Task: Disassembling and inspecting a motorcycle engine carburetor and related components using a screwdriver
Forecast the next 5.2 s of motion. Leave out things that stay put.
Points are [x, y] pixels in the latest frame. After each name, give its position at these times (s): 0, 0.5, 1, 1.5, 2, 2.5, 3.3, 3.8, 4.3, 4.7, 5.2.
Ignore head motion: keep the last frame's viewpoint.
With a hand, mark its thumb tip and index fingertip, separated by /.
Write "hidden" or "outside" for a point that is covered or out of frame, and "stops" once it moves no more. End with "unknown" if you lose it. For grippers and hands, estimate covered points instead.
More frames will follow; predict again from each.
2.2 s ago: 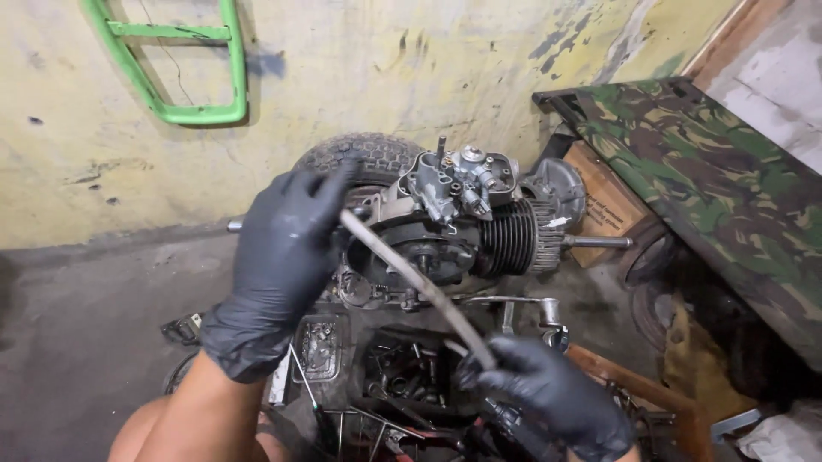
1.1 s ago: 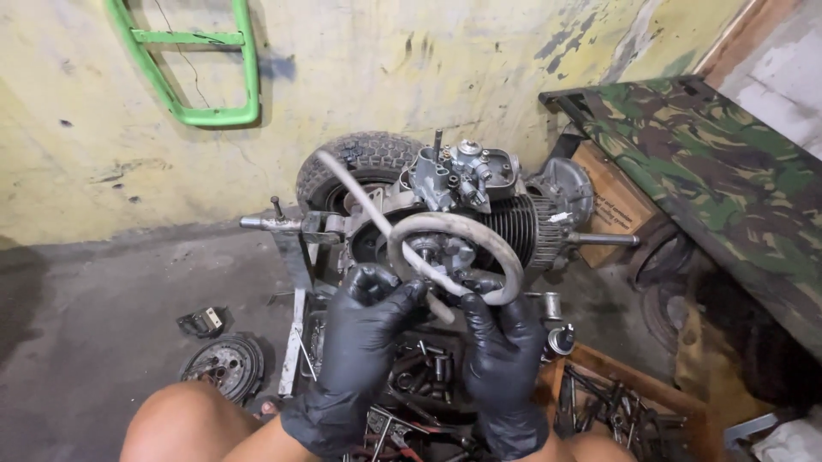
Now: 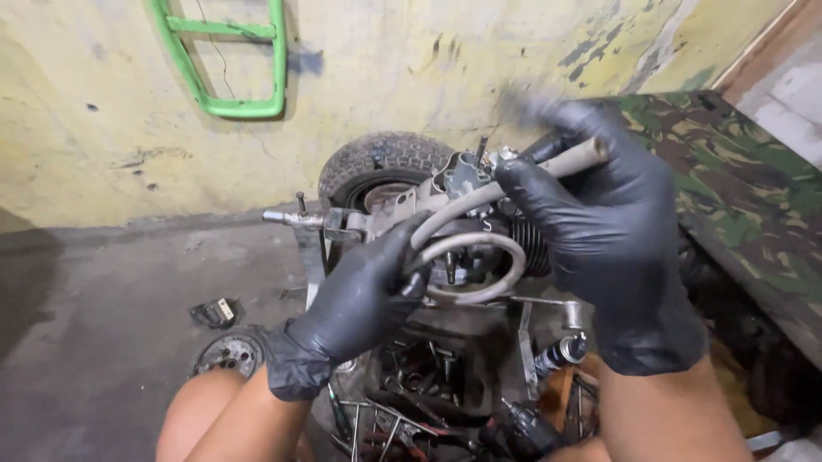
grey rubber hose: [469, 240] [475, 239] [508, 249] [446, 204] [451, 227] [452, 237] [414, 234] [452, 246] [483, 258] [474, 251] [506, 223]
left hand: [418, 278]/[434, 213] [423, 274]/[446, 249] [448, 288]/[467, 264] [373, 237]/[378, 226] [414, 227]/[417, 230] [418, 220]/[432, 229] [362, 200]/[386, 217] [408, 224]/[407, 212] [421, 253]/[423, 222] [387, 245]/[394, 224] [403, 217]/[401, 196]
right hand: [517, 169]/[536, 109] [558, 148]/[566, 155] [679, 133]/[636, 143] [592, 191]/[592, 181] [454, 278]/[473, 238] [516, 268]/[512, 224] [482, 331]/[482, 270] [487, 303]/[477, 269] [484, 280]/[487, 275] [519, 272]/[532, 274] [554, 246]/[544, 240]

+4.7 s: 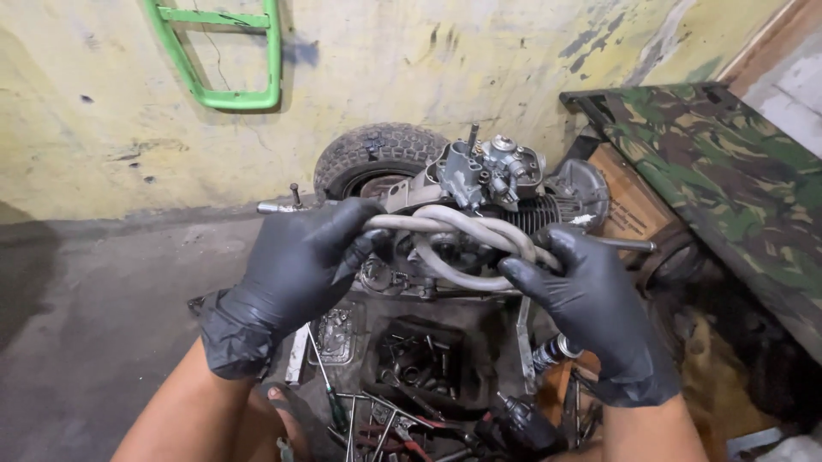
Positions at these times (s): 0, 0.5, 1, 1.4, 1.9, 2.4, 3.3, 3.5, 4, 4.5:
grey rubber hose: [465, 240] [497, 211] [474, 229] [462, 232] [457, 247] [454, 274] [455, 271] [443, 275] [429, 275] [419, 275]
left hand: [374, 233]/[382, 211] [389, 204]/[386, 182] [432, 238]/[393, 176] [427, 230]/[443, 237] [428, 245]/[432, 228] [417, 273]/[404, 240] [434, 262]/[430, 254] [422, 257]/[423, 267] [406, 271]/[419, 264] [396, 269]/[405, 262]
right hand: [511, 262]/[525, 264] [546, 234]/[536, 229] [503, 265]/[493, 254] [492, 267]/[487, 222] [494, 282]/[479, 266] [510, 285]/[508, 283] [505, 327]/[490, 300] [468, 318]/[467, 278] [432, 303]/[441, 267] [416, 303]/[424, 260]

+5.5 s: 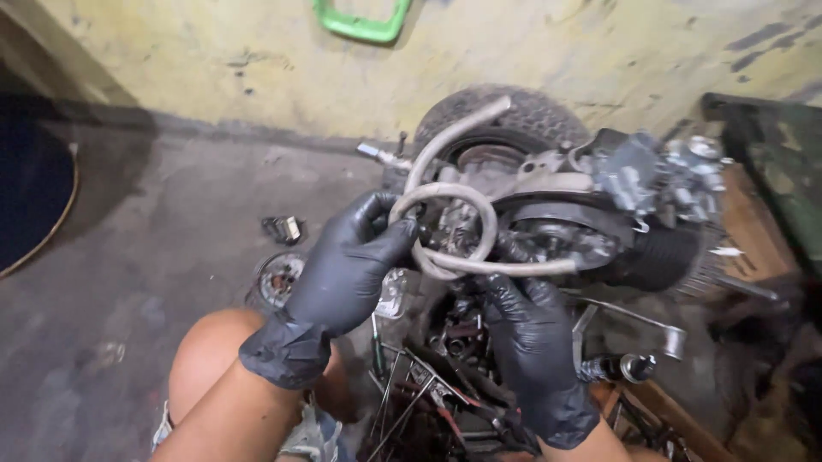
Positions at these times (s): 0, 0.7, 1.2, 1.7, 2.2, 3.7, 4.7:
grey rubber hose: [447, 225] [331, 237] [341, 245] [351, 253] stops
silver metal carburetor: [655, 176] [655, 176] [655, 176] [655, 176] [639, 180] [533, 270] [500, 283]
long carburetor adjusting screw: hidden hidden hidden hidden [683, 137] hidden [540, 298]
left hand: [418, 220]/[426, 210] [225, 176]/[231, 164] [265, 156]/[265, 176] [464, 170]/[471, 159] [665, 196]/[639, 125] [533, 237]/[560, 252] [500, 242]/[528, 255]
right hand: [489, 290]/[480, 261] [324, 240]/[329, 235] [328, 208]/[333, 206] [475, 200]/[472, 190] [748, 193]/[777, 172] [594, 311]/[597, 299] [525, 322]/[539, 296]

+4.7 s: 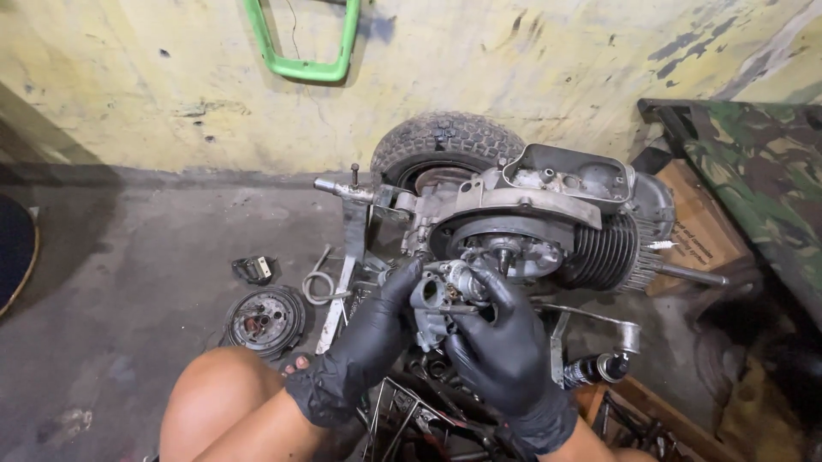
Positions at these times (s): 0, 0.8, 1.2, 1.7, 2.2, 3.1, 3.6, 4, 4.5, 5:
left hand: [422, 259]/[451, 269] [427, 275]/[442, 286] [429, 276]/[446, 280] [424, 274]/[443, 272] [426, 273]/[448, 277] [423, 275]/[442, 274] [419, 273]/[439, 275] [424, 278]/[443, 292] [420, 276]/[440, 279] [418, 275]/[439, 282]
right hand: [446, 334]/[459, 307] [462, 310]/[490, 344] [470, 309]/[489, 341] [458, 321]/[483, 342] [467, 324]/[462, 315] [458, 329]/[467, 335] [453, 330]/[480, 341] [461, 322]/[482, 343] [457, 325]/[475, 343] [451, 334]/[456, 327]

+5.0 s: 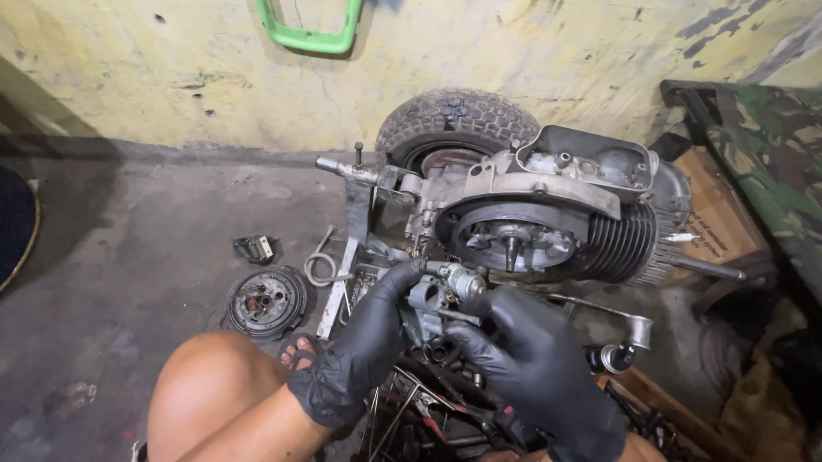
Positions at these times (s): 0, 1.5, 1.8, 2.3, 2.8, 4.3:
right hand: [456, 331]/[461, 322] [464, 332]/[455, 318] [465, 329]/[460, 323] [464, 323]/[486, 347] [461, 333]/[460, 331] [454, 323]/[445, 298]

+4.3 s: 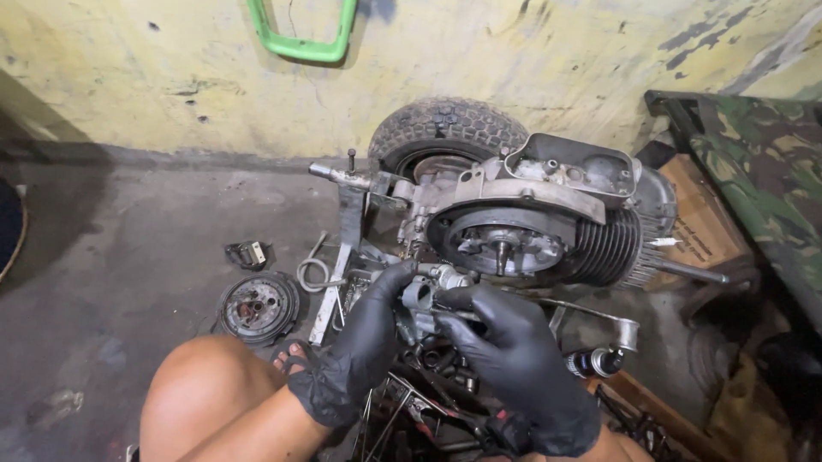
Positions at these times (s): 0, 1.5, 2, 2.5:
silver metal carburetor: [432, 295] [327, 284] [324, 262] [312, 276]
left hand: [415, 263]/[436, 271] [294, 259]/[304, 265] [289, 240]/[301, 244] [278, 252]/[298, 255]
right hand: [444, 323]/[435, 300] [354, 277]/[338, 259] [372, 289]/[360, 270] [341, 282]/[326, 249]

